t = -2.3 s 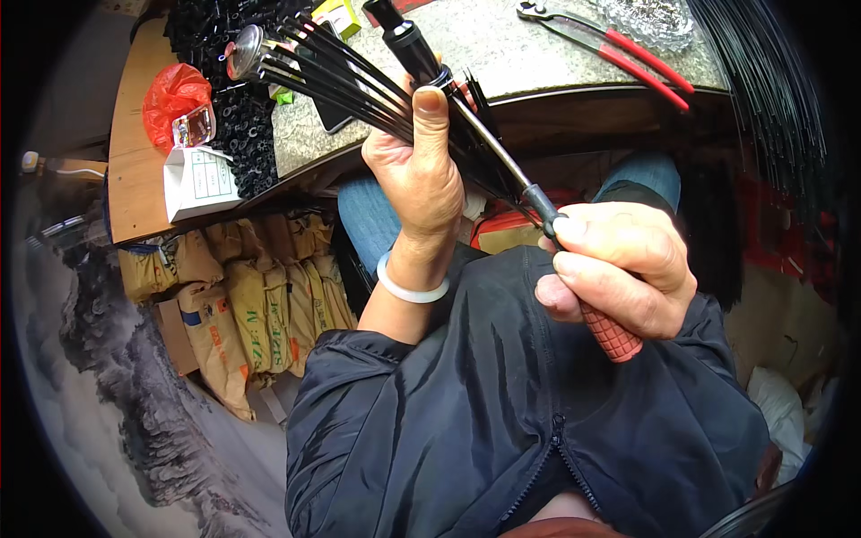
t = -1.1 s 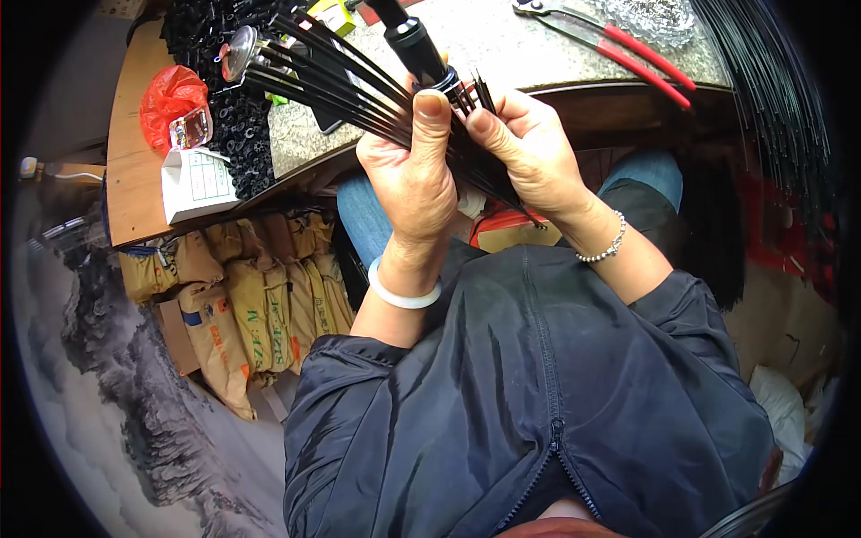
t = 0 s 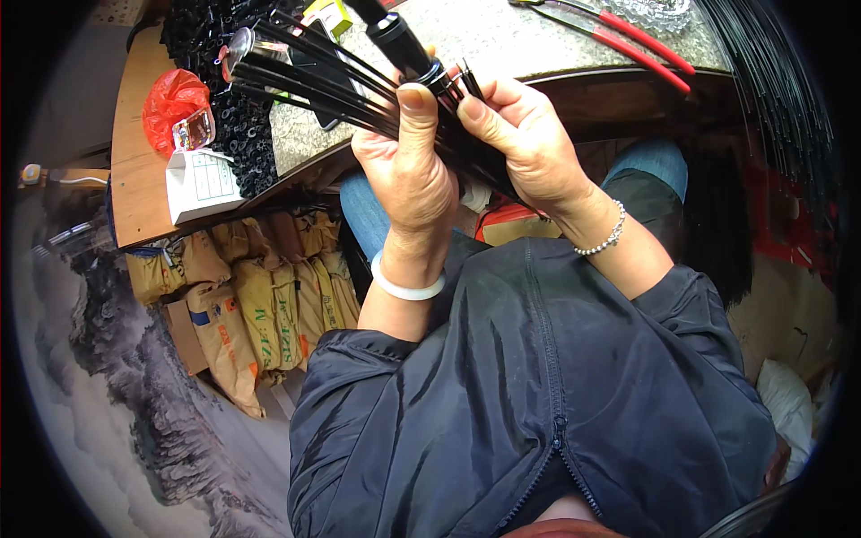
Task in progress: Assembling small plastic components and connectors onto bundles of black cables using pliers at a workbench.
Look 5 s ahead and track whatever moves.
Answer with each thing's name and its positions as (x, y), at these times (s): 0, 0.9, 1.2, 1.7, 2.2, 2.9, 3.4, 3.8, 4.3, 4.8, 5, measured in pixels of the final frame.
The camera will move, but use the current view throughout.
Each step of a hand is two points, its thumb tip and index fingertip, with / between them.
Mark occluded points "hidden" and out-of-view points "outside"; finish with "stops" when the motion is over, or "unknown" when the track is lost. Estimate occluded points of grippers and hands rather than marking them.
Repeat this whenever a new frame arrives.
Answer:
black umbrella rib bundle with hub: (420, 108) (416, 111) (415, 106) (412, 108) (411, 110) (411, 108) (417, 107) (415, 110) (410, 108) (403, 107) (396, 117)
left hand: (408, 88)/(415, 54) (410, 97)/(407, 59) (407, 85)/(407, 53) (401, 90)/(407, 58) (395, 93)/(400, 56) (402, 85)/(398, 51) (398, 91)/(401, 53) (400, 93)/(401, 53) (391, 91)/(393, 51) (383, 88)/(394, 57) (373, 102)/(380, 75)
right hand: (464, 104)/(447, 103) (452, 99)/(434, 107) (452, 97)/(435, 100) (450, 100)/(436, 106) (447, 97)/(434, 112) (449, 106)/(453, 105) (457, 110)/(448, 108) (452, 98)/(431, 89) (455, 93)/(436, 98) (435, 97)/(425, 84) outside

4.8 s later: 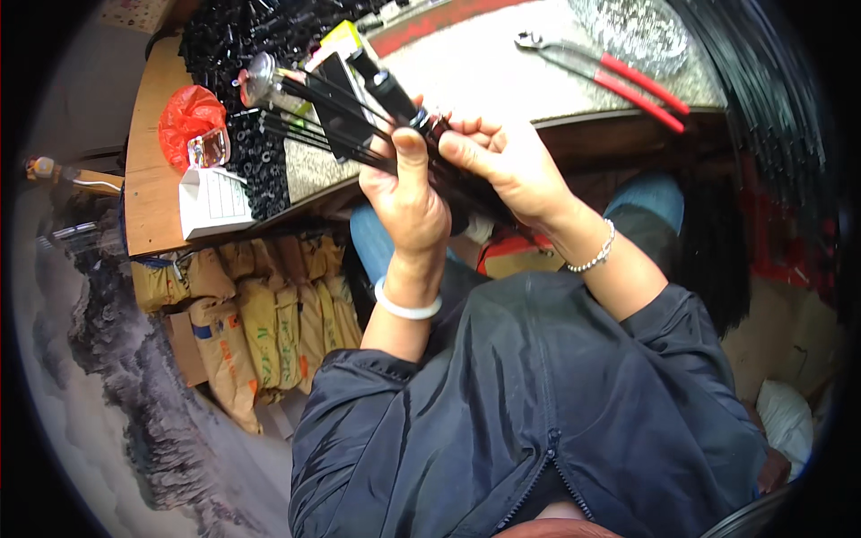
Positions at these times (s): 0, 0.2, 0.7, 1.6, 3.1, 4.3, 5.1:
black umbrella rib bundle with hub: (414, 152) (408, 161) (395, 167) (415, 161) hidden (426, 155) (416, 152)
red-handled screwdriver: hidden outside (459, 41) (526, 254) (534, 249) (548, 231) (563, 213)
left hand: (397, 136)/(407, 102) (388, 148)/(394, 119) (391, 153)/(401, 116) (400, 143)/(415, 111) unknown
right hand: (444, 143)/(435, 129) (473, 36)/(484, 27) outside (555, 333)/(572, 334) (553, 344)/(562, 322) (578, 334)/(580, 307) (640, 282)/(633, 274)

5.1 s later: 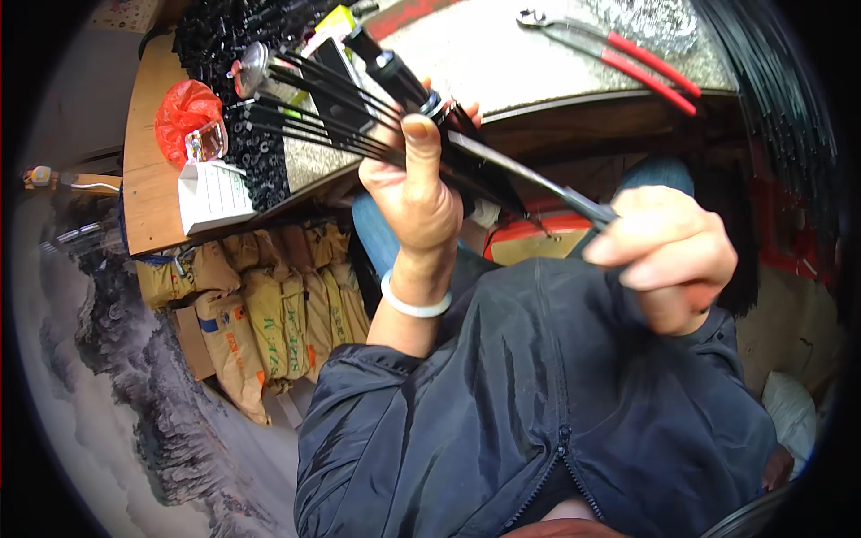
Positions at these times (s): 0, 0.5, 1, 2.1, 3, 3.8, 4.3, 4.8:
black umbrella rib bundle with hub: (417, 137) (422, 136) (430, 135) (430, 133) (429, 136) (432, 138) stops
left hand: (412, 122)/(416, 82) (413, 118)/(421, 89) (419, 118)/(424, 79) (421, 117)/(431, 81) (424, 125)/(427, 83) (418, 132)/(431, 85) (420, 133)/(438, 74) (427, 133)/(429, 76)
right hand: (655, 276)/(648, 267) outside (473, 149)/(466, 135) (472, 141)/(460, 139) (469, 148)/(464, 138) (472, 138)/(444, 128) (470, 137)/(449, 128) (485, 141)/(476, 130)

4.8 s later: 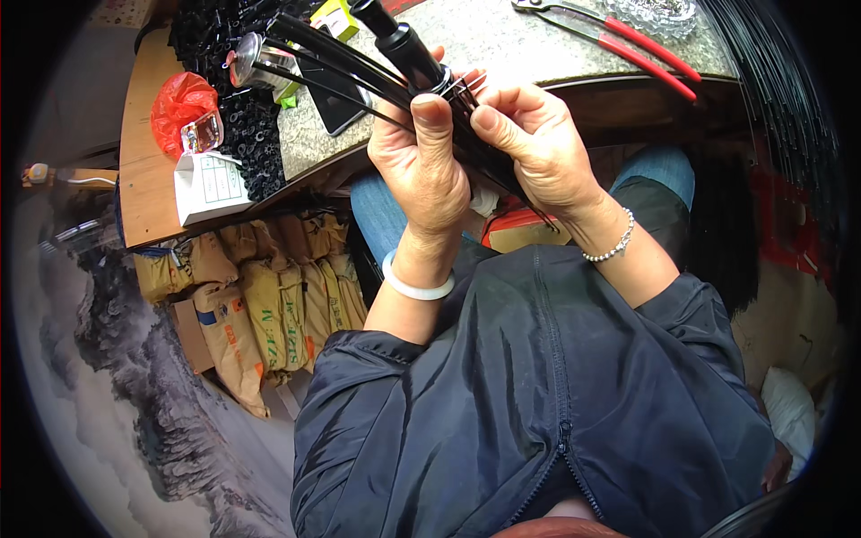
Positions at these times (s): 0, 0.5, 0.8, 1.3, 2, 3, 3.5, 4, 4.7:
right hand: (480, 119)/(470, 108) (469, 121)/(464, 114) (477, 119)/(466, 109) (476, 91)/(466, 110) (490, 109)/(477, 107) (481, 113)/(476, 114) (479, 105)/(465, 102) (480, 110)/(467, 111) (473, 113)/(469, 120)

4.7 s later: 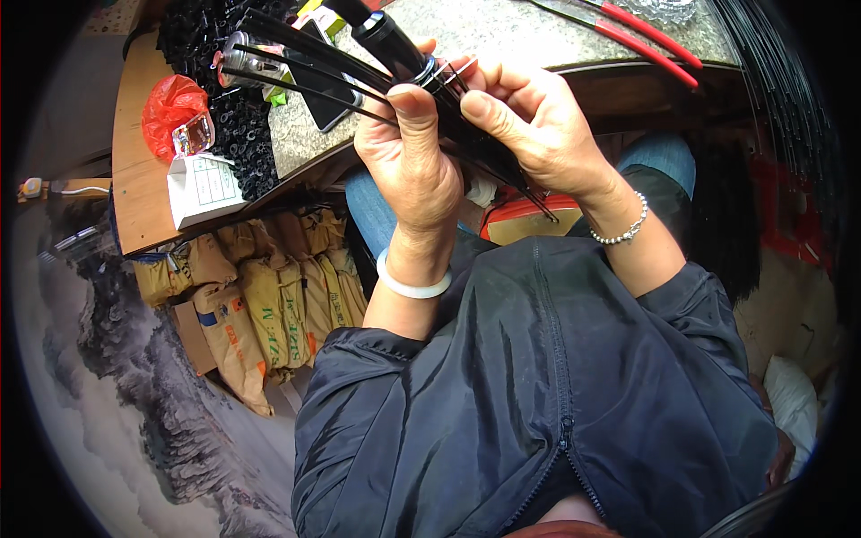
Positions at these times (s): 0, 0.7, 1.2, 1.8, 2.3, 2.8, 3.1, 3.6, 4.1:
left hand: (395, 99)/(412, 44) (401, 84)/(426, 36) (392, 77)/(430, 33) (388, 87)/(418, 39) (373, 92)/(414, 39) (380, 98)/(412, 41) (379, 88)/(418, 37) (374, 91)/(419, 38) (370, 83)/(420, 34)
right hand: (463, 104)/(460, 111) (467, 96)/(448, 89) (466, 102)/(457, 94) (463, 98)/(450, 79) (468, 99)/(457, 102) (466, 99)/(449, 96) (470, 92)/(447, 75) (467, 93)/(444, 89) (459, 93)/(442, 78)

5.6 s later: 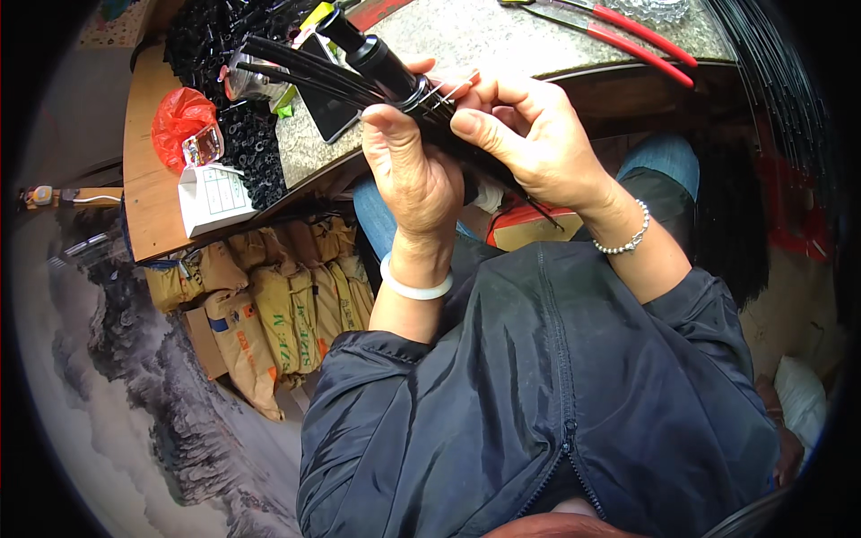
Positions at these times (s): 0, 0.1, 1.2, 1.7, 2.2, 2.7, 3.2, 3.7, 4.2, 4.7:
left hand: (354, 123)/(407, 62) (351, 126)/(413, 66) (358, 129)/(416, 62) (360, 125)/(417, 64) (363, 136)/(420, 68) (362, 136)/(421, 67) (350, 141)/(411, 72) (358, 123)/(421, 58) (359, 109)/(426, 50) (356, 110)/(422, 57)
right hand: (454, 124)/(452, 116) (455, 124)/(448, 114) (453, 122)/(433, 100) (450, 115)/(428, 96) (457, 121)/(468, 105) (463, 137)/(461, 121) (452, 134)/(441, 109) (458, 115)/(431, 97) (462, 109)/(435, 92) (451, 108)/(430, 94)

